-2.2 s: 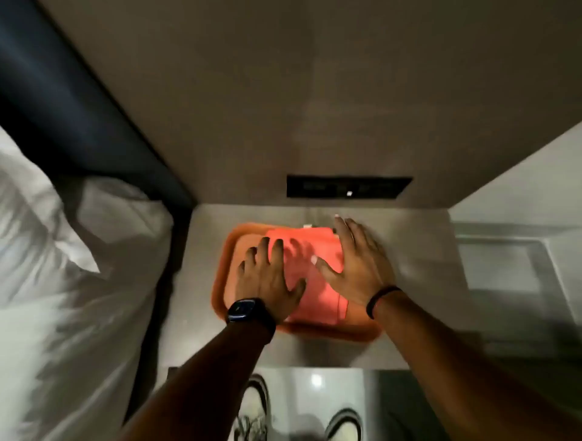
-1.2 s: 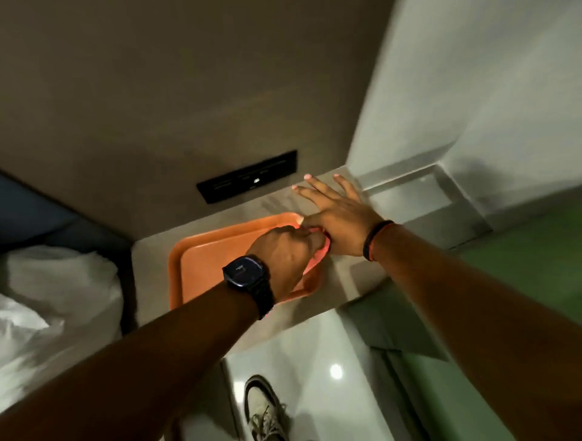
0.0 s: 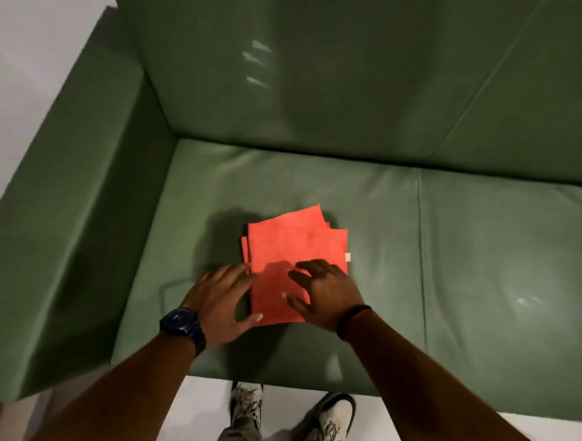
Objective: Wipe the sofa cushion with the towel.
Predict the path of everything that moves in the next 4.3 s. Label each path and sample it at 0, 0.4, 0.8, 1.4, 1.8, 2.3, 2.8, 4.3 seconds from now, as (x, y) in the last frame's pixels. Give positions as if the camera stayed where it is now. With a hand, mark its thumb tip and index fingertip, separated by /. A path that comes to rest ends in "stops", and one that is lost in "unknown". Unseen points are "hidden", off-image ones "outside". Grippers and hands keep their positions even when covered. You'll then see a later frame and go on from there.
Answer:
folded coral-red towel: (293, 264) (295, 268) (305, 261) (303, 267) (322, 262) (273, 206) (274, 2) (268, 26)
left hand: (259, 315)/(252, 280) (239, 271)/(239, 243) (238, 258)/(232, 233) (248, 262)/(233, 235) (250, 260)/(233, 233) (235, 219)/(223, 194) (241, 108)/(188, 11) (230, 136)/(175, 45)
right hand: (286, 299)/(292, 284) (267, 274)/(276, 243) (277, 266)/(291, 236) (276, 283)/(282, 247) (292, 275)/(300, 243) (285, 184)/(277, 190) (237, 43)/outside (264, 57)/(241, 33)

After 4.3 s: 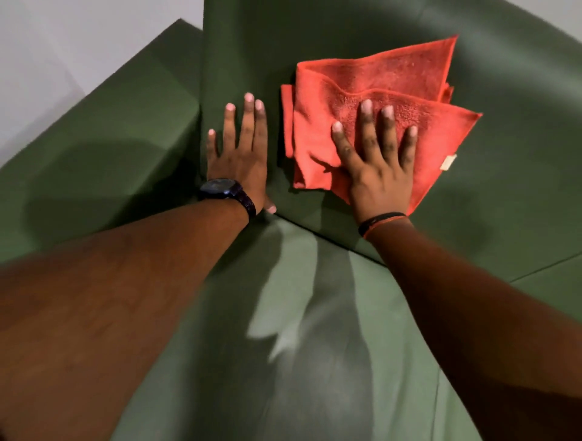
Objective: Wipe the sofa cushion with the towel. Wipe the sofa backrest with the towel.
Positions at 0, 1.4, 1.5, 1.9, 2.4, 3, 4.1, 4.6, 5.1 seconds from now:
folded coral-red towel: (373, 127) outside outside outside outside outside outside outside outside
left hand: (276, 215)/(258, 103) outside outside outside outside outside/(487, 439) outside/(495, 436) outside outside
right hand: (354, 154)/(339, 121) outside outside outside outside outside outside outside outside

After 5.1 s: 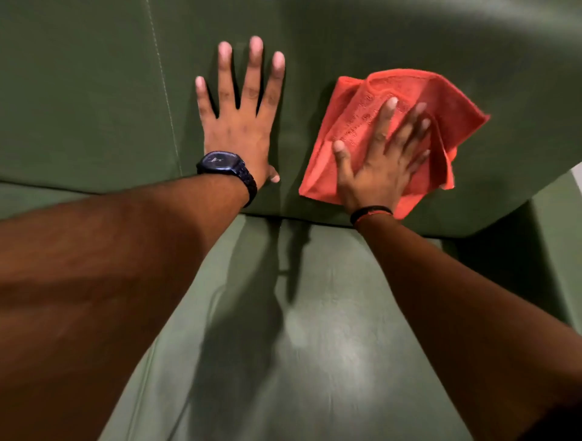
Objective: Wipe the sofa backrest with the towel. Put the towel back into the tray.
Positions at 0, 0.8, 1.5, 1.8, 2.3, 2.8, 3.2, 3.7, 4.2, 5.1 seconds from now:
folded coral-red towel: (387, 141) (418, 127) (390, 129) (379, 129) (270, 182) hidden hidden hidden outside outside
left hand: (277, 182)/(275, 58) (274, 178)/(274, 57) (280, 178)/(273, 86) (307, 180)/(281, 144) (258, 167)/(242, 156) unknown
right hand: (338, 139)/(393, 105) (360, 124)/(455, 98) (312, 139)/(405, 100) (317, 113)/(408, 105) (270, 143)/(267, 59) unknown

